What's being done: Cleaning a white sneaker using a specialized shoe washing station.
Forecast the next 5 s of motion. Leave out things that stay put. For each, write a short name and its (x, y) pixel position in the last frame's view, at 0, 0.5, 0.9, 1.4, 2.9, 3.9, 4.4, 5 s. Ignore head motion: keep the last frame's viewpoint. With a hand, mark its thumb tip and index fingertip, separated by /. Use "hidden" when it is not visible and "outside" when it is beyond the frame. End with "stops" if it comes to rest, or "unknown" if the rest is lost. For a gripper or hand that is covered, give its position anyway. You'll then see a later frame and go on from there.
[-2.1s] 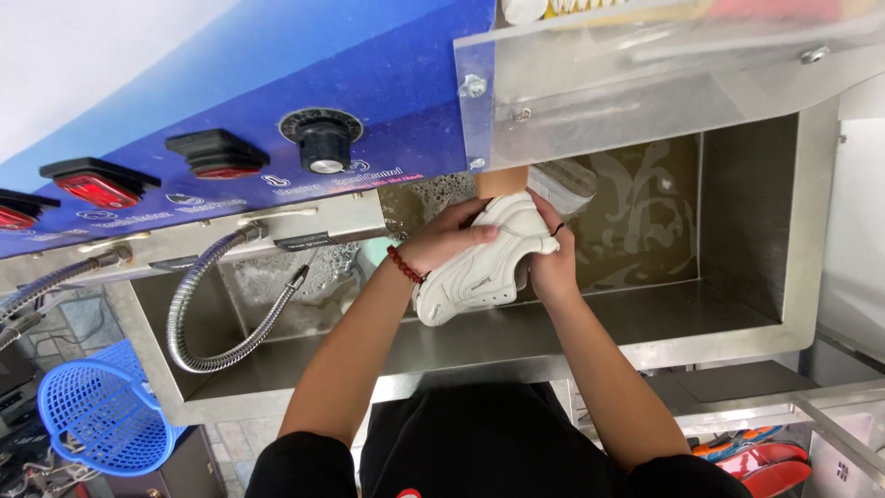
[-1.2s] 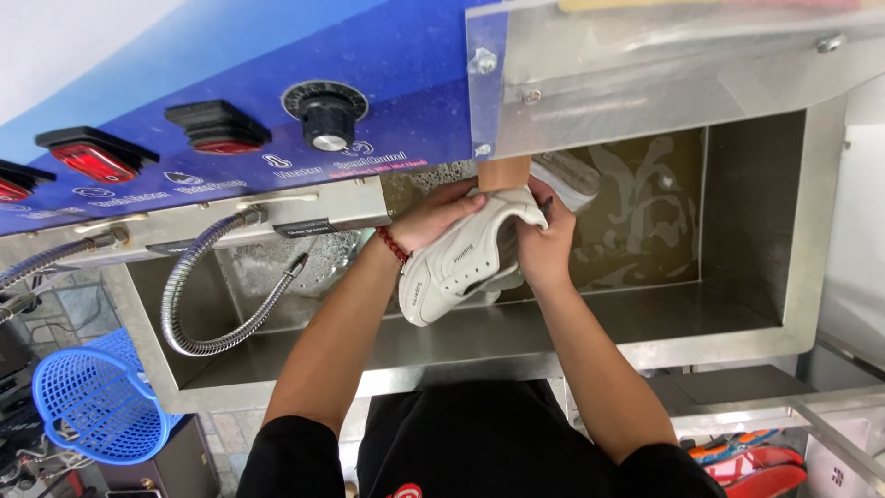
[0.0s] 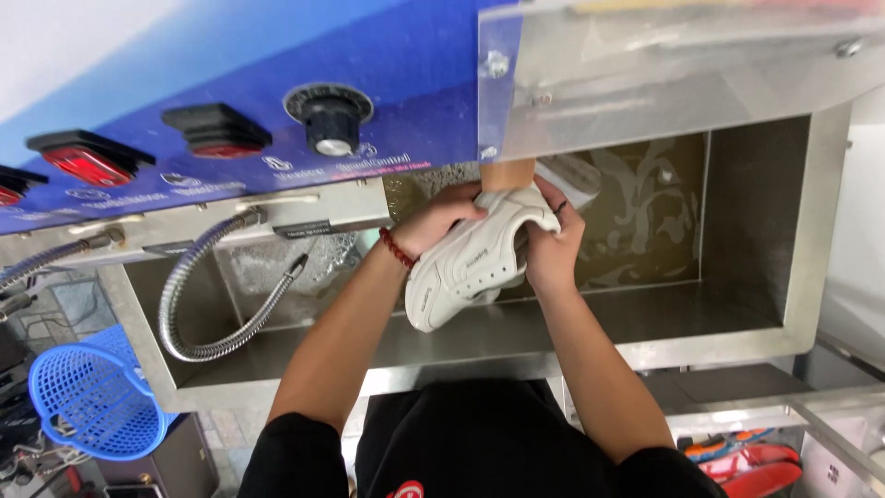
white sneaker: (474, 257) (479, 257) (502, 226) (467, 231) (484, 227) (475, 225) (511, 217) (510, 234)
left hand: (481, 213)/(509, 194) (487, 213)/(506, 191) (450, 245)/(466, 206) (415, 225)/(433, 224) (432, 236)/(442, 206) (419, 219)/(446, 210) (457, 210)/(472, 204) (469, 257)/(470, 215)
right hand: (527, 215)/(530, 184) (531, 202)/(533, 174) (562, 204)/(574, 174) (521, 208)/(534, 180) (533, 216)/(546, 177) (528, 216)/(541, 176) (566, 208)/(583, 172) (571, 238)/(589, 232)

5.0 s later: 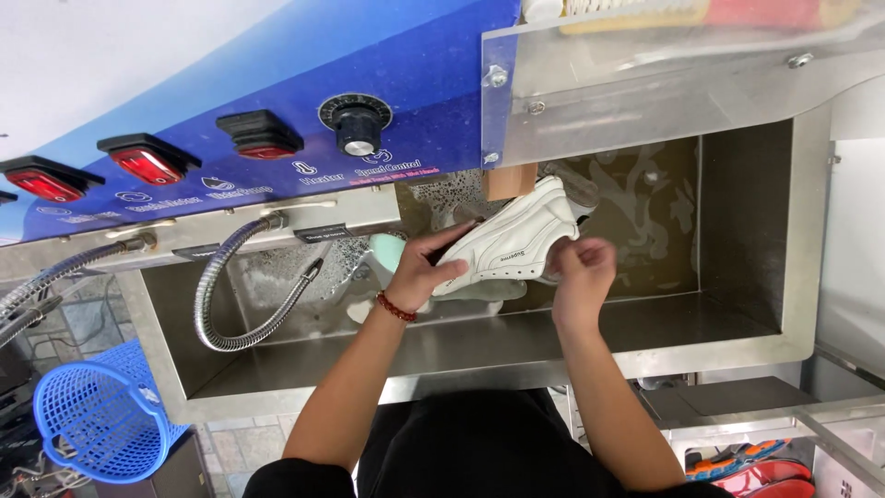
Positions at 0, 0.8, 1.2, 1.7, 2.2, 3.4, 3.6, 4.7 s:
white sneaker: (509, 242) (500, 237) (499, 234) (483, 235) (512, 232) (540, 226) (549, 225) (551, 247)
left hand: (469, 265)/(470, 225) (460, 244)/(473, 213) (455, 234)/(471, 207) (437, 238)/(448, 208) (466, 231)/(482, 209) (468, 213)/(491, 207) (466, 209)/(488, 207) (464, 188)/(493, 196)
right hand: (569, 248)/(587, 242) (537, 209)/(529, 197) (538, 206)/(531, 196) (520, 210)/(513, 204) (549, 209)/(546, 194) (553, 216)/(553, 201) (557, 210)/(557, 204) (576, 237)/(570, 228)

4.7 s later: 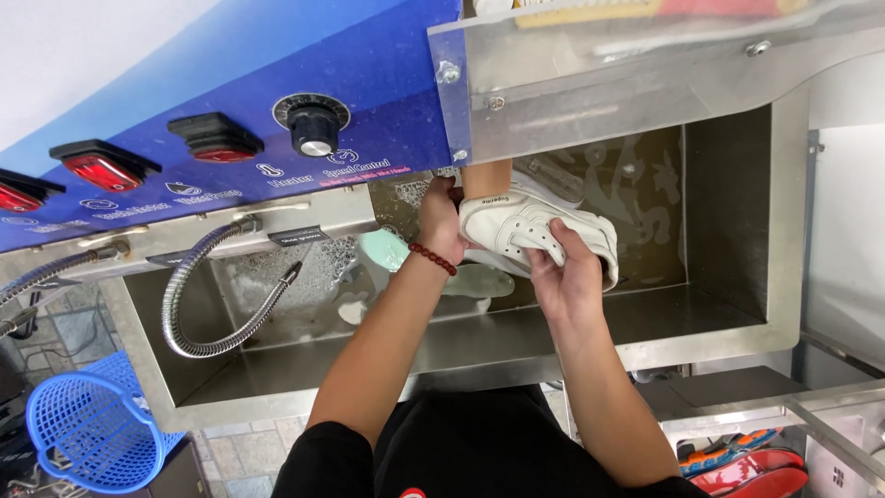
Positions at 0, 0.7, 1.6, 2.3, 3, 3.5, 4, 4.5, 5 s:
white sneaker: (536, 235) (546, 234) (533, 237) (523, 228) (520, 250) (519, 274) (498, 218) (516, 192) (532, 188)
left hand: (448, 179)/(478, 185) (458, 163)/(485, 163) (461, 213)/(486, 208) (439, 195)/(452, 193) (438, 231)/(449, 220) (443, 282)/(461, 263) (475, 265)/(463, 226) (498, 225)/(490, 185) (506, 208)/(505, 194)
right hand: (560, 224)/(555, 215) (567, 228)/(566, 217) (558, 244)/(547, 225) (529, 226)/(523, 210) (520, 256)/(516, 225) (544, 281)/(528, 246) (503, 221)/(503, 198) (517, 177)/(515, 171) (537, 173)/(536, 167)

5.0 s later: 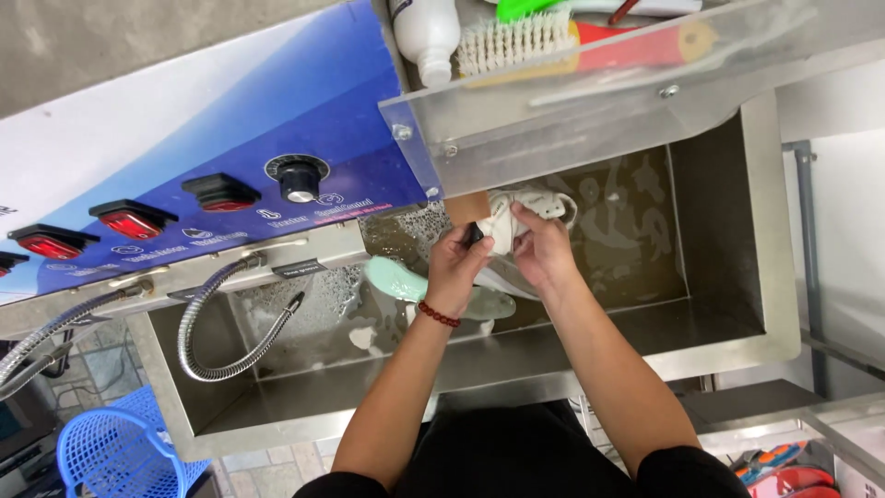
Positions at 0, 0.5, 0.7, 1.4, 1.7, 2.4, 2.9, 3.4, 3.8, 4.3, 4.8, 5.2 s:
white sneaker: (514, 219) (527, 258) (521, 273) (518, 272) (518, 278) (511, 286) (509, 290) (504, 282) (507, 281) (475, 292) (462, 291) (464, 286)
left hand: (490, 239)/(489, 226) (489, 230)/(493, 233) (486, 232)/(501, 217) (483, 226)/(505, 215) (486, 230)/(506, 215) (471, 236)/(491, 215) (471, 230)/(490, 222) (468, 225)/(493, 225) (477, 227)/(498, 200) (479, 244)/(493, 225) (462, 233)/(485, 227) (461, 225)/(485, 216)
right hand: (519, 205)/(518, 199) (514, 272)/(524, 262) (518, 265)/(517, 274) (520, 252)/(515, 257) (515, 257)/(513, 262) (507, 262)/(503, 265) (507, 255)/(501, 260) (507, 252)/(501, 260) (505, 258)/(500, 262) (514, 216)/(499, 203) (513, 208)/(497, 201) (521, 203)/(499, 196)

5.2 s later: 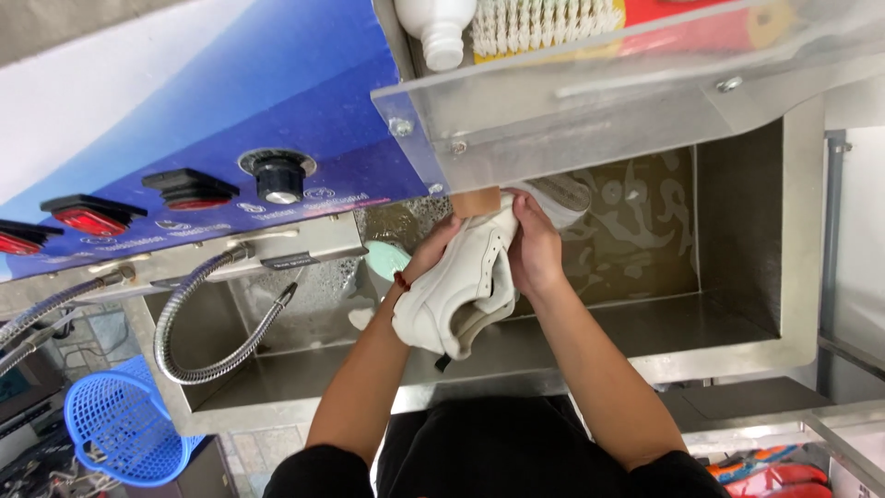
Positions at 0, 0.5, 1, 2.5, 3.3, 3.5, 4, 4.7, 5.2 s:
white sneaker: (459, 281) (464, 274) (505, 290) (456, 257) (458, 256) (457, 254) (460, 270) (461, 247) (455, 246)
left hand: (459, 217)/(485, 207) (458, 217)/(486, 205) (490, 276)/(495, 215) (402, 265)/(410, 243) (413, 249)/(417, 227) (412, 242)/(416, 223) (408, 269)/(412, 247) (393, 221)/(401, 208) (379, 218)/(393, 205)
right hand: (523, 196)/(500, 186) (532, 195)/(505, 185) (534, 192)/(509, 183) (540, 195)/(514, 184) (533, 194)/(499, 186) (533, 195)/(501, 187) (556, 218)/(529, 212) (539, 189)/(523, 193) (534, 194)/(519, 197)

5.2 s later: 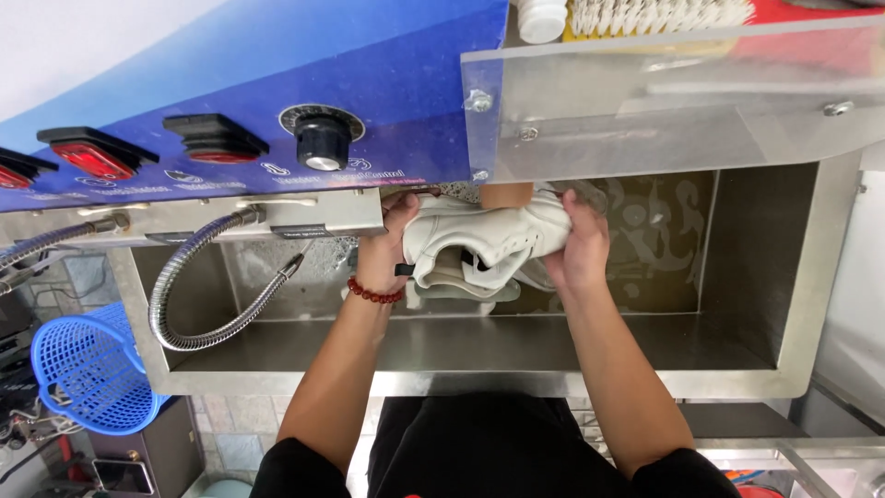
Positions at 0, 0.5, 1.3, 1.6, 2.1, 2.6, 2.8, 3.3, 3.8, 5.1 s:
white sneaker: (484, 239) (484, 255) (536, 243) (545, 242) (543, 245) (540, 261) (537, 260) (552, 236) (550, 257) (515, 244)
left hand: (412, 201)/(427, 189) (420, 238)/(425, 222) (528, 274)/(510, 241) (539, 270)/(519, 236) (537, 268)/(520, 238) (533, 313)/(517, 273) (531, 309)/(515, 270) (546, 259)/(527, 229) (533, 319)/(519, 295) (509, 270)/(468, 239)
right hand: (570, 195)/(553, 197) (571, 202)/(550, 201) (540, 150)/(518, 156) (541, 154)/(519, 160) (564, 213)/(540, 217) (567, 223)/(543, 227) (563, 234)/(537, 238) (543, 158)/(519, 166) (571, 161)/(547, 170) (568, 160)/(532, 157)

